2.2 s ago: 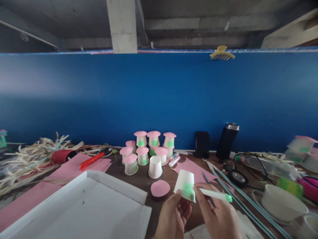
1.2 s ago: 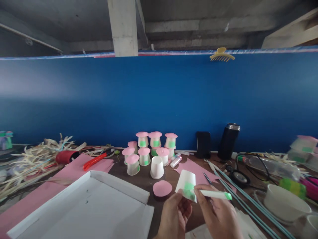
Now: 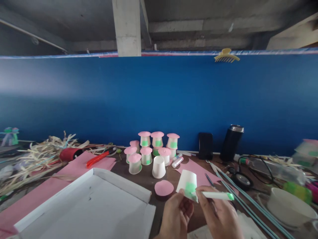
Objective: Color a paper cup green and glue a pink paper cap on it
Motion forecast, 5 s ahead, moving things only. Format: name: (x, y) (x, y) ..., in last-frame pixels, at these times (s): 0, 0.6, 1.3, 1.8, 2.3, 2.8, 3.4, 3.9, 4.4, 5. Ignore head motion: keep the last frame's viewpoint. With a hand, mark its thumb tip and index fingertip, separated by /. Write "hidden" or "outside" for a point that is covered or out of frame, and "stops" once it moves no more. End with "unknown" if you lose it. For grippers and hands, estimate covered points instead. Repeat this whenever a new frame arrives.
white paper cup with green patch: (188, 185) (188, 186) (190, 188) (189, 186) (188, 187) (190, 188) (190, 188) (190, 188) (190, 188) (193, 189)
white marker with green end: (214, 195) (221, 193) (218, 195) (213, 194) (216, 192) (216, 192) (214, 194) (221, 195) (220, 195) (223, 194)
left hand: (183, 189)/(185, 193) (180, 187)/(184, 189) (181, 189)/(186, 190) (181, 188)/(185, 189) (183, 189)/(185, 190) (184, 191)/(186, 192) (182, 189)/(186, 190) (181, 187)/(185, 189) (188, 190)/(188, 191) (190, 191)/(190, 193)
right hand: (199, 194)/(196, 192) (206, 191)/(203, 188) (203, 191)/(200, 190) (200, 193)/(197, 192) (204, 191)/(200, 189) (202, 191)/(200, 189) (201, 194)/(199, 191) (204, 192)/(202, 189) (204, 191)/(201, 189) (203, 190)/(205, 192)

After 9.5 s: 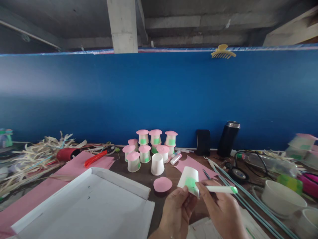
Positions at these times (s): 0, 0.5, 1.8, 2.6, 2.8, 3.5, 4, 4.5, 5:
white marker with green end: (219, 189) (225, 191) (214, 186) (212, 185) (214, 185) (212, 186) (219, 189) (218, 188) (217, 187)
right hand: (199, 185)/(198, 187) (205, 185)/(203, 183) (199, 186)/(197, 184) (198, 187)/(197, 190) (200, 186)/(197, 184) (199, 186)/(197, 184) (203, 187)/(199, 180) (201, 184)/(199, 180) (201, 183)/(198, 181)

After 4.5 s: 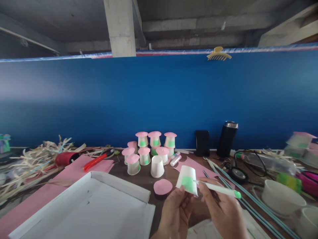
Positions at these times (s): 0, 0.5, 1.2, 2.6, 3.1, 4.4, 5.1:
right hand: (202, 186)/(199, 181) (201, 185)/(198, 183) (200, 186)/(198, 184) (201, 187)/(198, 185) (200, 187)/(201, 196) (201, 186)/(200, 187) (201, 186)/(200, 188)

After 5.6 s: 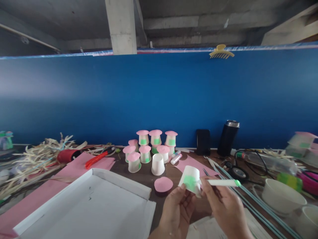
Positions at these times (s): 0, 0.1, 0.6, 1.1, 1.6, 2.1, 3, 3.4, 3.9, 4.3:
white paper cup with green patch: (191, 181) (191, 181) (191, 181) (191, 182) (192, 182) (195, 182) (198, 186) (190, 180) (187, 177) (184, 175)
white marker with green end: (221, 183) (222, 184) (222, 183) (221, 183) (220, 182) (228, 181) (223, 185) (240, 191) (230, 197) (219, 198)
left hand: (184, 186)/(185, 187) (184, 185)/(185, 186) (184, 186)/(186, 186) (183, 185)/(186, 186) (184, 186)/(187, 186) (186, 186)/(186, 188) (211, 202)/(208, 194) (193, 188)/(191, 184) unknown
right hand: (203, 183)/(202, 188) (203, 182)/(202, 186) (203, 183)/(202, 183) (202, 183)/(201, 185) (203, 183)/(202, 187) (216, 171)/(212, 166) (207, 171)/(199, 170) (225, 176)/(226, 166) (210, 189)/(206, 177) (201, 190)/(196, 183)

